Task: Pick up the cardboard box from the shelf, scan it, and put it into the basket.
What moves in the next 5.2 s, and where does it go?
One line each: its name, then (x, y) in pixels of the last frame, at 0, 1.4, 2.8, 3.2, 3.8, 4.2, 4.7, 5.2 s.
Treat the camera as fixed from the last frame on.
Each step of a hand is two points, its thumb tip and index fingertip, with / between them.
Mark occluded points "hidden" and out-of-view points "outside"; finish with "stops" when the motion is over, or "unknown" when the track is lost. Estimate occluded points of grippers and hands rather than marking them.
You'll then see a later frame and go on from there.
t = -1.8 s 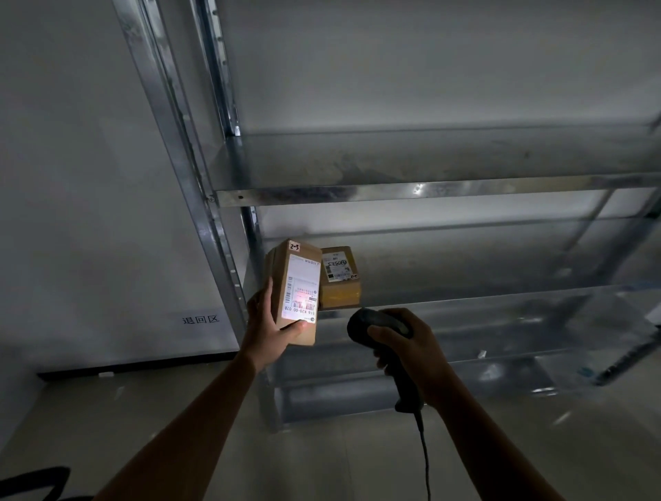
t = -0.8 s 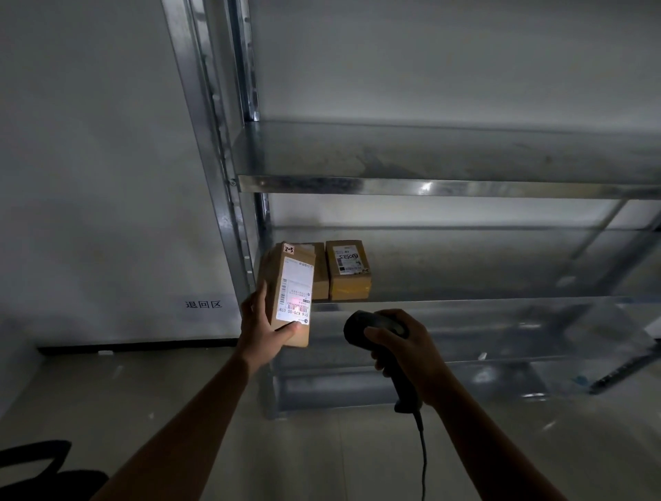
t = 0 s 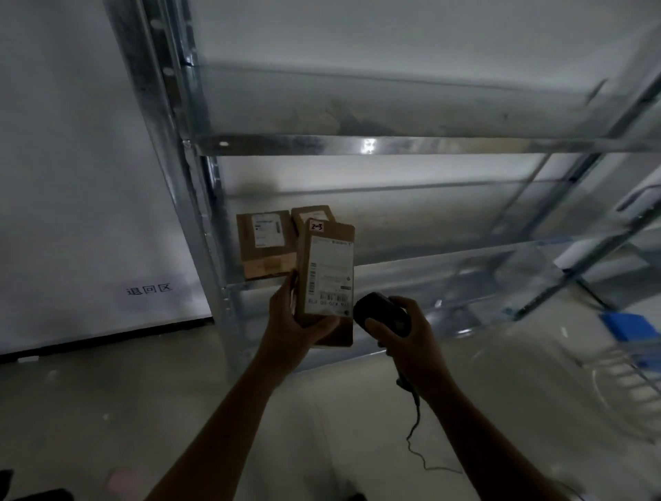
black handheld barcode scanner: (388, 325) outside outside outside outside outside outside outside
long narrow cardboard box with white label: (327, 281) (626, 298) outside outside outside outside outside outside
left hand: (340, 318)/(316, 274) (631, 327)/(595, 279) outside outside outside outside outside outside
right hand: (367, 324)/(384, 302) outside outside outside outside outside outside outside

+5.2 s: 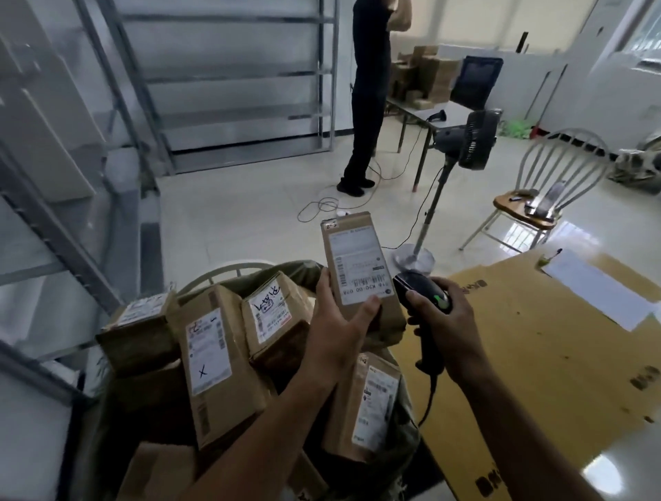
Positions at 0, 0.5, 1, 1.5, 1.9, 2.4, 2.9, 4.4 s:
black handheld barcode scanner: (423, 305) (383, 287) (388, 281) (400, 290) (403, 299) (404, 307) (410, 308) outside
long narrow cardboard box with white label: (360, 274) (337, 274) (346, 276) (359, 284) (359, 290) (357, 295) (361, 296) (361, 308)
left hand: (375, 296)/(329, 261) (363, 295)/(327, 266) (371, 291)/(338, 267) (375, 294)/(350, 267) (372, 301)/(339, 273) (368, 310)/(337, 281) (376, 312)/(343, 281) outside/(356, 442)
right hand: (409, 295)/(422, 281) (370, 282)/(379, 271) (377, 274)/(384, 266) (389, 281)/(395, 276) (392, 291)/(399, 286) (392, 298)/(398, 294) (397, 300)/(405, 295) outside/(485, 491)

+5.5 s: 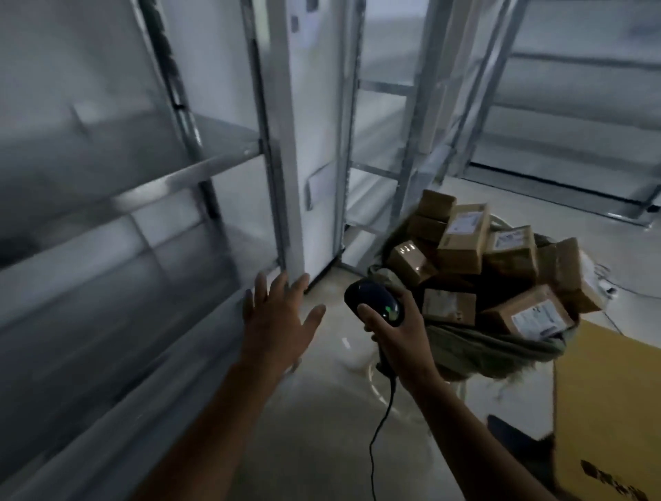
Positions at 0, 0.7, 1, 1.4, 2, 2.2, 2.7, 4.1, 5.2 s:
black handheld barcode scanner: (377, 311) (147, 399) (24, 420) outside hidden hidden hidden hidden hidden
left hand: (322, 304)/(304, 271) (68, 426)/(26, 399) outside outside unknown
right hand: (357, 309)/(378, 285) (114, 415)/(145, 364) outside/(8, 395) outside unknown

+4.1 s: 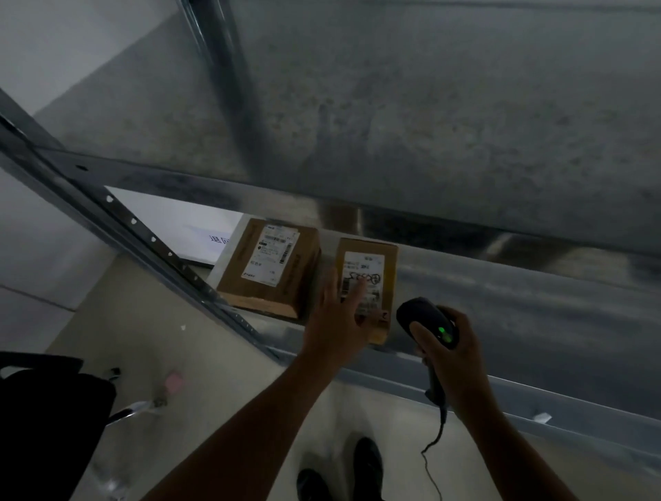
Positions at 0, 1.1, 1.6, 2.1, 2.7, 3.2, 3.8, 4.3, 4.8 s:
black handheld barcode scanner: (430, 332) (440, 362) outside outside outside outside outside outside outside
yellow-taped cardboard box with handwritten label: (365, 286) (376, 300) (322, 392) (325, 440) (360, 392) (355, 397) (340, 486) outside outside
left hand: (380, 311)/(363, 273) (376, 356)/(348, 284) (294, 485)/(275, 377) outside/(246, 456) (340, 488)/(305, 371) (343, 497)/(311, 366) outside outside outside
right hand: (415, 334)/(429, 314) (421, 356)/(440, 340) outside outside outside outside outside outside outside

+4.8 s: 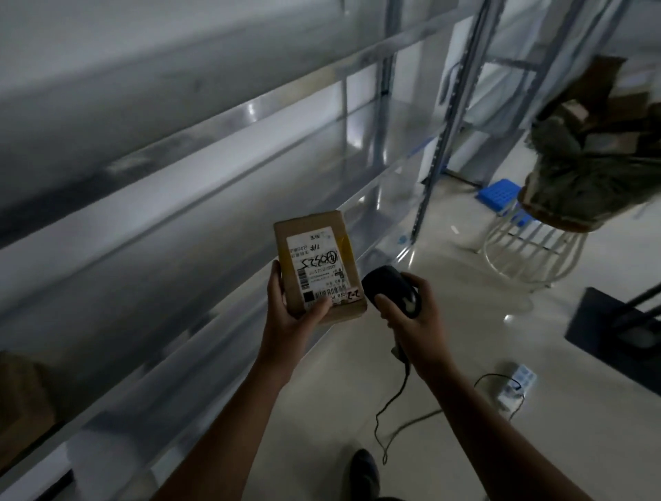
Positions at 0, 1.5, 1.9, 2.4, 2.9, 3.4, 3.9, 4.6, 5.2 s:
black handheld barcode scanner: (395, 300) (625, 131) outside outside outside outside outside outside (551, 77)
yellow-taped cardboard box with handwritten label: (319, 268) (579, 111) (656, 64) outside outside outside outside outside outside
left hand: (329, 299)/(283, 259) (569, 122)/(562, 102) (641, 78)/(635, 56) outside outside outside outside (658, 47)/(645, 41) (519, 89)/(499, 85)
right hand: (378, 299)/(396, 275) (614, 125)/(641, 121) outside outside outside outside outside outside (541, 76)/(548, 68)

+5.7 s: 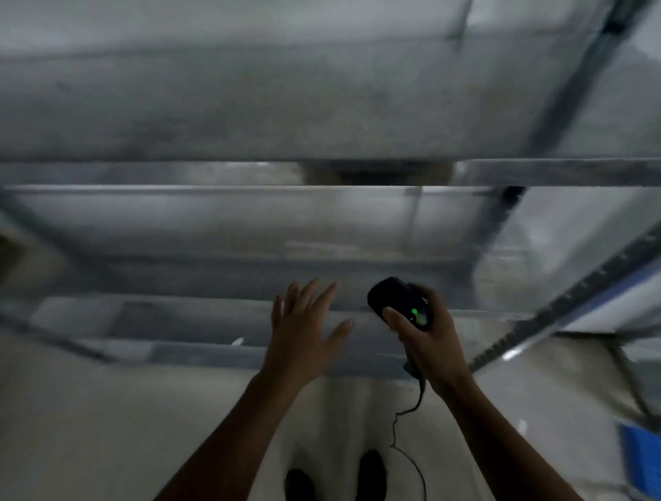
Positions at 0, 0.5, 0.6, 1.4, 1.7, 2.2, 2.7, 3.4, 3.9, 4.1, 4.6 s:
black handheld barcode scanner: (403, 312) (243, 300) (208, 301) outside outside outside outside outside outside outside outside
wide flat cardboard box with white label: (7, 258) (7, 258) (7, 258) (7, 258) (7, 258) (7, 258) (7, 258) outside outside outside outside
left hand: (349, 319)/(333, 279) (185, 321)/(159, 284) (147, 326)/(119, 286) outside outside outside outside outside outside outside outside
right hand: (386, 314)/(404, 288) (219, 311)/(244, 274) (185, 311)/(210, 270) outside outside outside outside outside outside outside outside

